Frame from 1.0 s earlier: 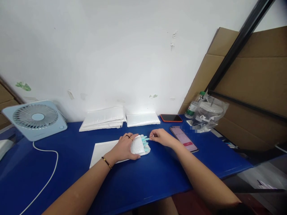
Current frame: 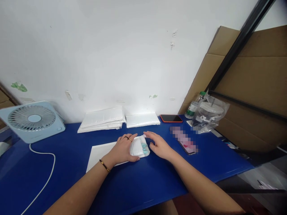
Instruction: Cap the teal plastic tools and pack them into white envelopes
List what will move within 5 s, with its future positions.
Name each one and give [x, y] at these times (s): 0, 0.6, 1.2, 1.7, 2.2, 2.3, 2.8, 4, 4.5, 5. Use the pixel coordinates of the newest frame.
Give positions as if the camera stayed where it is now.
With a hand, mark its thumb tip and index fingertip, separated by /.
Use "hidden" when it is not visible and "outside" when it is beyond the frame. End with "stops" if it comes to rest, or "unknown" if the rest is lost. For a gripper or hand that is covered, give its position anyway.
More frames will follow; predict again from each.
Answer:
white padded envelope: [114, 154] [114, 155] [113, 155] [112, 156] [112, 155] [112, 155] [112, 155] [123, 156] [123, 156] [121, 152]
right hand: [151, 146]/[143, 134] [140, 166]/[141, 139] [144, 167]/[146, 140] [142, 170]/[143, 143] [149, 167]/[144, 145] [151, 163]/[145, 147] [145, 163]/[141, 139] [142, 175]/[140, 175] [136, 186]/[133, 178] [135, 169]/[127, 164]

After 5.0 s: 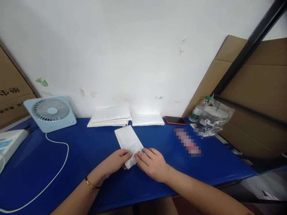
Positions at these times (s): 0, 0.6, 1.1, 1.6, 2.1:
white padded envelope: [129, 145] [154, 112] [144, 117] [150, 116] [150, 116]
white padded envelope: [110, 115] [110, 115] [110, 115] [121, 121] [130, 136]
left hand: [135, 153]/[131, 161] [122, 133]/[124, 135] [122, 133]/[125, 135] [108, 127]/[113, 128] [111, 129]/[109, 134]
right hand: [140, 162]/[133, 157] [166, 115]/[166, 115] [148, 113]/[148, 111] [134, 119]/[133, 117] [148, 135]/[149, 130]

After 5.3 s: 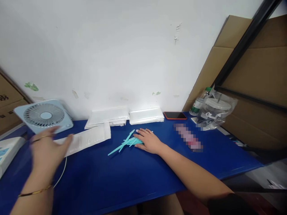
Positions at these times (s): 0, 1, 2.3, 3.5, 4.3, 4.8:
left hand: [74, 132]/[61, 127] [138, 137]/[135, 139] [136, 136]/[134, 135] [137, 140]/[134, 141] [140, 142]/[138, 142] [141, 143]/[139, 142]
right hand: [136, 146]/[134, 135] [146, 142]/[144, 137] [151, 133]/[152, 132] [152, 138]/[154, 138] [150, 142]/[150, 140] [159, 149]/[158, 144]

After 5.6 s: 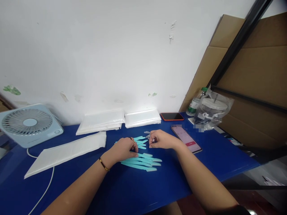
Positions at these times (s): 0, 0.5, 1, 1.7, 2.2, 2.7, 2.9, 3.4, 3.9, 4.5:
teal plastic tool: [139, 167] [139, 167] [139, 167] [139, 167] [139, 167] [139, 167] [139, 167] [139, 167] [141, 169] [134, 152]
teal plastic tool: hidden [135, 165] [135, 165] [135, 165] [135, 165] [135, 165] [135, 165] [135, 156] [134, 154] hidden
teal plastic tool: hidden hidden hidden [140, 159] [137, 161] [134, 150] [133, 148] hidden hidden hidden
left hand: [138, 155]/[137, 154] [131, 144]/[128, 146] [138, 156]/[135, 157] [138, 159]/[135, 160] [135, 153]/[132, 149] [135, 150]/[133, 151] [135, 150]/[132, 147] [139, 154]/[137, 156] [144, 174]/[141, 163] [137, 152]/[134, 154]
right hand: [151, 147]/[151, 146] [151, 144]/[152, 143] [147, 157]/[148, 155] [151, 149]/[152, 148] [153, 140]/[153, 138] [150, 150]/[151, 149] [153, 141]/[154, 140] [149, 157]/[150, 155] [154, 140]/[154, 141] [148, 149]/[144, 146]

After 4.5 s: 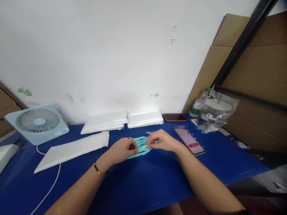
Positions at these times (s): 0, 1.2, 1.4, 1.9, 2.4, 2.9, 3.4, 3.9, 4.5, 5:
teal plastic tool: hidden hidden hidden hidden [133, 149] [130, 138] [131, 138] [133, 133] stops
left hand: [138, 151]/[136, 154] [131, 143]/[130, 144] [132, 142]/[132, 136] [141, 166]/[144, 148] [132, 148]/[133, 149] [126, 140]/[125, 142] [128, 137]/[128, 147] [131, 141]/[130, 138] [132, 149]/[130, 150] [131, 145]/[130, 146]
right hand: [149, 149]/[145, 145] [142, 138]/[143, 140] [146, 134]/[146, 134] [142, 137]/[141, 136] [150, 134]/[149, 134] [151, 133]/[149, 133] [147, 136]/[143, 135] [151, 136]/[149, 136] [155, 142]/[154, 142] [151, 142]/[148, 144]

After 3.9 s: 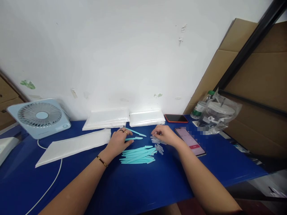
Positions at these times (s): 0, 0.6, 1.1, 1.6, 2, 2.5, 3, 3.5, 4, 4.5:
teal plastic tool: [131, 139] [131, 139] [131, 139] [131, 139] [132, 139] [137, 134] [137, 135] [137, 135] [137, 135] hidden
teal plastic tool: hidden hidden hidden hidden [136, 145] [136, 145] [135, 144] [135, 141] [130, 138] [130, 138]
left hand: [133, 140]/[132, 136] [134, 147]/[132, 148] [133, 143]/[132, 144] [134, 144]/[133, 144] [136, 143]/[137, 131] [136, 136]/[135, 133] [137, 145]/[135, 145] [138, 141]/[138, 133] [143, 156]/[140, 152] [135, 140]/[133, 144]
right hand: [154, 135]/[151, 136] [157, 142]/[155, 141] [153, 142]/[150, 144] [151, 143]/[148, 145] [156, 134]/[154, 135] [159, 139]/[158, 140] [149, 144]/[150, 144] [158, 130]/[156, 130] [157, 132]/[156, 133] [156, 135]/[154, 135]

